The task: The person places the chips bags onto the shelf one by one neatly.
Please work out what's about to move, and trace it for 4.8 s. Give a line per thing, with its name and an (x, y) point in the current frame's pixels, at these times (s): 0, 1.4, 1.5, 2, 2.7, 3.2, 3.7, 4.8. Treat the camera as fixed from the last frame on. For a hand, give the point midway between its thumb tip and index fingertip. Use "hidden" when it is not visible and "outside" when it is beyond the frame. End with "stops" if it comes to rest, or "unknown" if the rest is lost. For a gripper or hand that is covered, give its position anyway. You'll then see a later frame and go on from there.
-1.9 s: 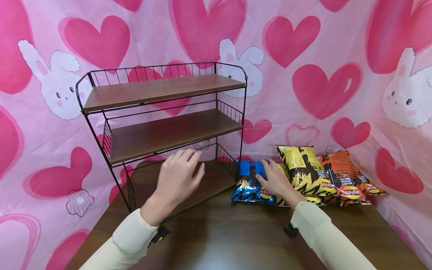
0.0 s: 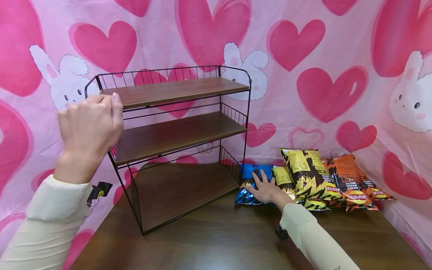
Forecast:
left hand: (110, 102) (109, 111) (109, 110) (109, 110) (109, 108) (110, 109) (109, 108) (110, 105)
right hand: (250, 182) (249, 179) (248, 180) (249, 181) (250, 181) (256, 175) (258, 171) (261, 177)

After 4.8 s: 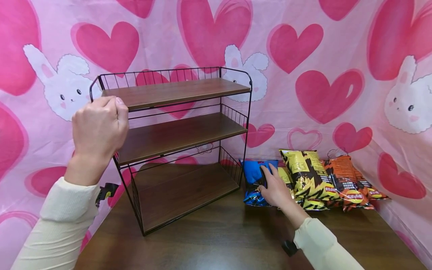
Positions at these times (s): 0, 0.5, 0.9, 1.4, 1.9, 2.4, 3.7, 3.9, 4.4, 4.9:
blue chips bag: (261, 182) (263, 187) (264, 191) (265, 194) (262, 203) (253, 208) (253, 211) (253, 211) (252, 217) (252, 217)
right hand: (261, 177) (263, 181) (264, 185) (266, 189) (262, 197) (252, 201) (246, 195) (245, 197) (241, 202) unknown

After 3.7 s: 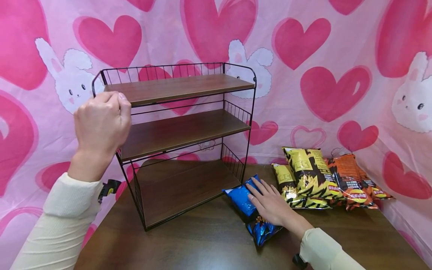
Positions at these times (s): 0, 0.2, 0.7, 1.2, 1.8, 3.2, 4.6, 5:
blue chips bag: (255, 209) (255, 209) (254, 215) (254, 215) (255, 215) (254, 215) (249, 216) (247, 216)

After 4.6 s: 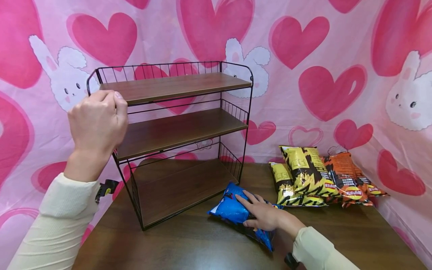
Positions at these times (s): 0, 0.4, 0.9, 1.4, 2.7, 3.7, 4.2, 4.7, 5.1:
right hand: (239, 211) (236, 212) (236, 213) (236, 215) (238, 214) (233, 206) (233, 212) (234, 216) (236, 220)

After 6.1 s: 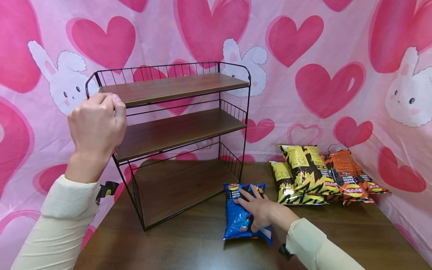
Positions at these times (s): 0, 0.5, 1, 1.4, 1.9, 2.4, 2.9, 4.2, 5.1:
blue chips bag: (246, 211) (252, 205) (252, 203) (252, 202) (253, 203) (253, 203) (255, 202) (254, 197) (254, 198)
right hand: (242, 219) (248, 214) (252, 208) (247, 190) (244, 195) (244, 195) (244, 198) (253, 187) (255, 188)

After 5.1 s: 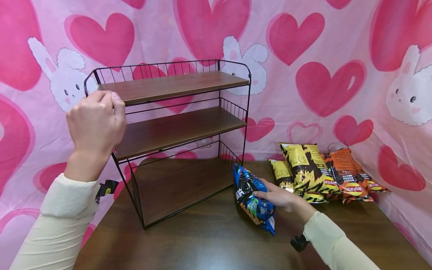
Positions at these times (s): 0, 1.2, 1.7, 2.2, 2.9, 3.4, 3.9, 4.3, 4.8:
blue chips bag: (254, 197) (255, 197) (254, 200) (253, 201) (256, 200) (255, 201) (257, 202) (258, 203) (254, 207)
right hand: (255, 187) (257, 190) (257, 191) (255, 194) (266, 192) (263, 193) (267, 193) (270, 194) (266, 196)

